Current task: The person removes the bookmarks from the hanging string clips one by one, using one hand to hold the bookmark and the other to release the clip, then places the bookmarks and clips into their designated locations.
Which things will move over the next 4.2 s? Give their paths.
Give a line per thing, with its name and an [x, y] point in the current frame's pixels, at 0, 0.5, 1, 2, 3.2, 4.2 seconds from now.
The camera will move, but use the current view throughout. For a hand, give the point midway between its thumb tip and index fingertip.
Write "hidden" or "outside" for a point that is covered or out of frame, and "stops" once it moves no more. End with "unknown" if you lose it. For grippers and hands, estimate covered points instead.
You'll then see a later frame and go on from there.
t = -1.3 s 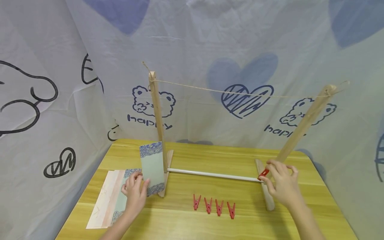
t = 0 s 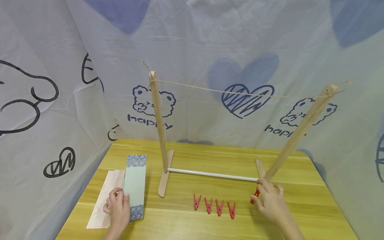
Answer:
pale green bookmark with blue patterned ends: [135, 187] [133, 191] stops
red clothespin: [255, 196] [252, 205] [251, 210] [248, 212] hidden hidden
right hand: [248, 190] [245, 196] [243, 197] [242, 199] [239, 197] [238, 196]

